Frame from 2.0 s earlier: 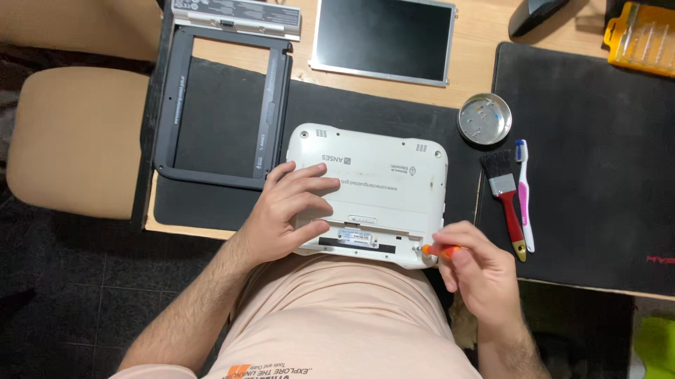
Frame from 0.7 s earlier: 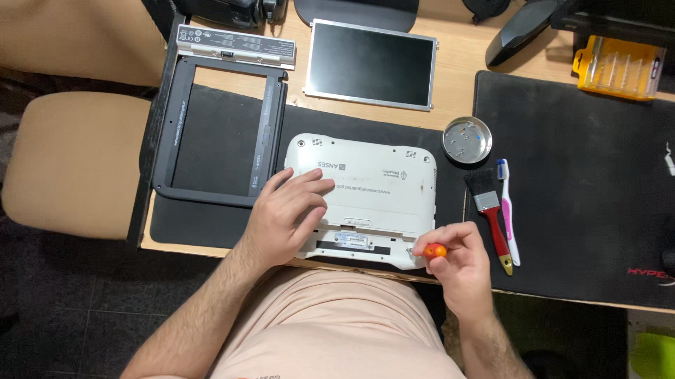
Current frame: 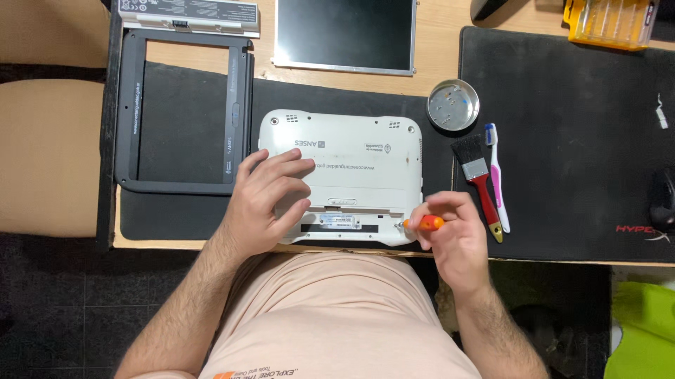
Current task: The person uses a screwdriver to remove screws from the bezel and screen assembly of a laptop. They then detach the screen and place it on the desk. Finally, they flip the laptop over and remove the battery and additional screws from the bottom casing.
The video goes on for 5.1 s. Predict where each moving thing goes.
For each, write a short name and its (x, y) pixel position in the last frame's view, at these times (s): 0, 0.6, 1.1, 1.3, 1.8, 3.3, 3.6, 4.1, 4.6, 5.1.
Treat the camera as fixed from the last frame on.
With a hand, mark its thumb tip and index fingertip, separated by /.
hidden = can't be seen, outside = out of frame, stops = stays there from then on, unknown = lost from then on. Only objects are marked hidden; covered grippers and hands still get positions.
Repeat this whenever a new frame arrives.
orange and red screwdriver: (425, 223) (446, 207) (503, 97) (508, 95) (382, 164) (323, 227) (334, 221) (324, 216) (325, 212) (331, 210)
right hand: (441, 223)/(430, 203) (492, 201)/(453, 189) (473, 96)/(485, 97) (484, 94)/(495, 92) (351, 185)/(368, 157) (321, 239)/(298, 232) (325, 242)/(323, 218) (325, 218)/(311, 221) (328, 205)/(302, 205) (323, 232)/(315, 205)

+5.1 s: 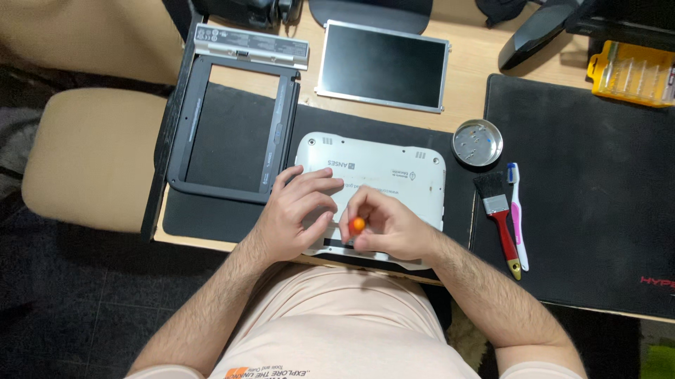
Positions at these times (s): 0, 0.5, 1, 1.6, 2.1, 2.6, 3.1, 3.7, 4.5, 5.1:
orange and red screwdriver: (358, 225) (347, 229) (347, 221) (497, 132) (512, 120) (336, 214) (314, 219) (304, 224) (309, 235) (305, 235)
left hand: (334, 214)/(333, 213) (332, 214)/(333, 213) (332, 214)/(334, 214) (328, 212)/(333, 215) (328, 208)/(332, 212) (287, 218)/(300, 221) (288, 214)/(299, 220) (290, 213)/(298, 219) (290, 213)/(296, 222) (290, 211)/(294, 223)
right hand: (348, 245)/(343, 220) (343, 237)/(335, 222) (345, 228)/(330, 218) (490, 132)/(496, 122) (491, 127)/(497, 129) (331, 224)/(330, 198) (314, 226)/(310, 213) (309, 217)/(295, 219) (302, 245)/(291, 237) (300, 243)/(293, 235)

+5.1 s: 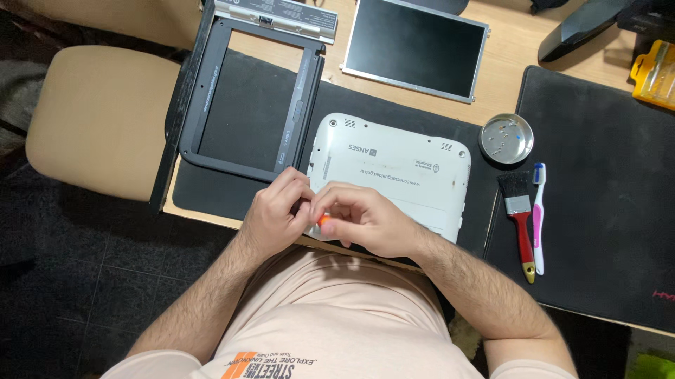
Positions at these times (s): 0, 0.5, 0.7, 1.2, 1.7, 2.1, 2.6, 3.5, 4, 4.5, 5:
orange and red screwdriver: (324, 220) (327, 221) (329, 218) (324, 213) (330, 214) (333, 202) (330, 202) (328, 211) (327, 216) (327, 209) (325, 209)
right hand: (318, 228)/(311, 218) (326, 210)/(311, 221) (319, 228)/(315, 214) (322, 217)/(304, 207) (321, 227)/(313, 202) (331, 203)/(317, 198) (331, 202)/(315, 199) (331, 210)/(310, 213) (322, 225)/(304, 207) (328, 206)/(308, 205) (326, 203)/(307, 205)

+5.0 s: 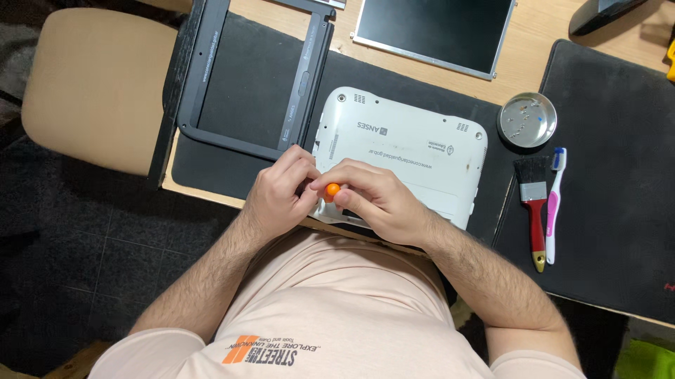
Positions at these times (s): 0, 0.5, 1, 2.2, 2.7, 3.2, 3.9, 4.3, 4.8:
orange and red screwdriver: (331, 192) (332, 200) (336, 204) (353, 182) (555, 131) (578, 114) (578, 111) (573, 112) (579, 113)
right hand: (333, 185)/(313, 187) (330, 204)/(309, 190) (328, 213)/(319, 196) (364, 168)/(338, 177) (512, 137)/(541, 116) (558, 103)/(554, 108) stops

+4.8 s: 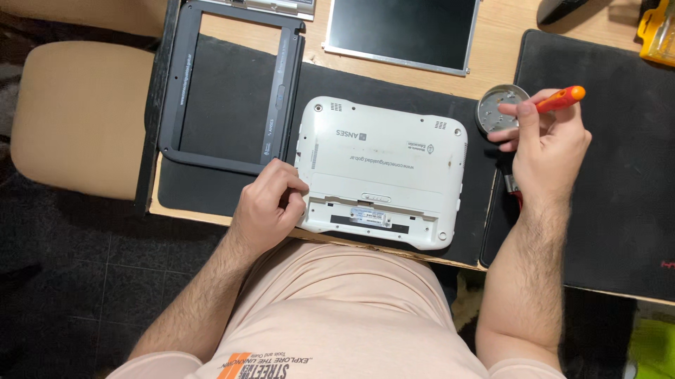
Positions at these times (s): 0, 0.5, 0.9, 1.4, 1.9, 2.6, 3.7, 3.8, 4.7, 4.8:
orange and red screwdriver: (551, 103) (496, 121) (469, 120) (460, 123) (444, 156) (365, 214) (367, 225) (366, 224) (383, 225) (417, 228)
left hand: (289, 190)/(301, 189) (301, 195)/(304, 187) (308, 207)/(318, 184) (326, 237)/(306, 182) (339, 242)/(314, 190) (346, 246)/(316, 179) (307, 220)/(317, 171) (308, 220)/(318, 171) (310, 214)/(318, 171) (310, 215)/(317, 172)
right hand: (528, 96)/(527, 104) (469, 118)/(472, 117) (448, 121)/(451, 117) (433, 130)/(443, 125) (406, 164)/(420, 158) (346, 214)/(350, 213) (349, 220)/(349, 224) (349, 220)/(348, 224) (360, 224)/(362, 224) (390, 228)/(394, 226)

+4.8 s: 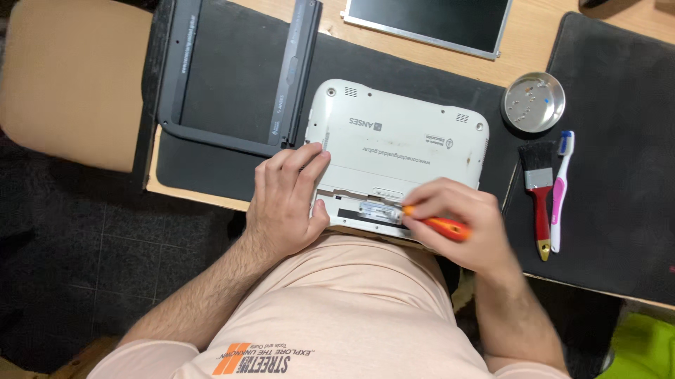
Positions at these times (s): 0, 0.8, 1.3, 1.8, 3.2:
orange and red screwdriver: (435, 222) (475, 232) (475, 231) (528, 181) (493, 232)
white laptop base: (391, 161) (391, 161) (391, 161) (385, 173) (400, 170)
left hand: (319, 201)/(330, 155) (363, 229)/(321, 195) (363, 227)/(322, 194) (325, 228)/(322, 219) (344, 148)/(363, 107)
right hand: (405, 220)/(409, 219) (448, 223)/(462, 230) (447, 225)/(458, 228) (501, 158)/(494, 194) (450, 231)/(481, 248)

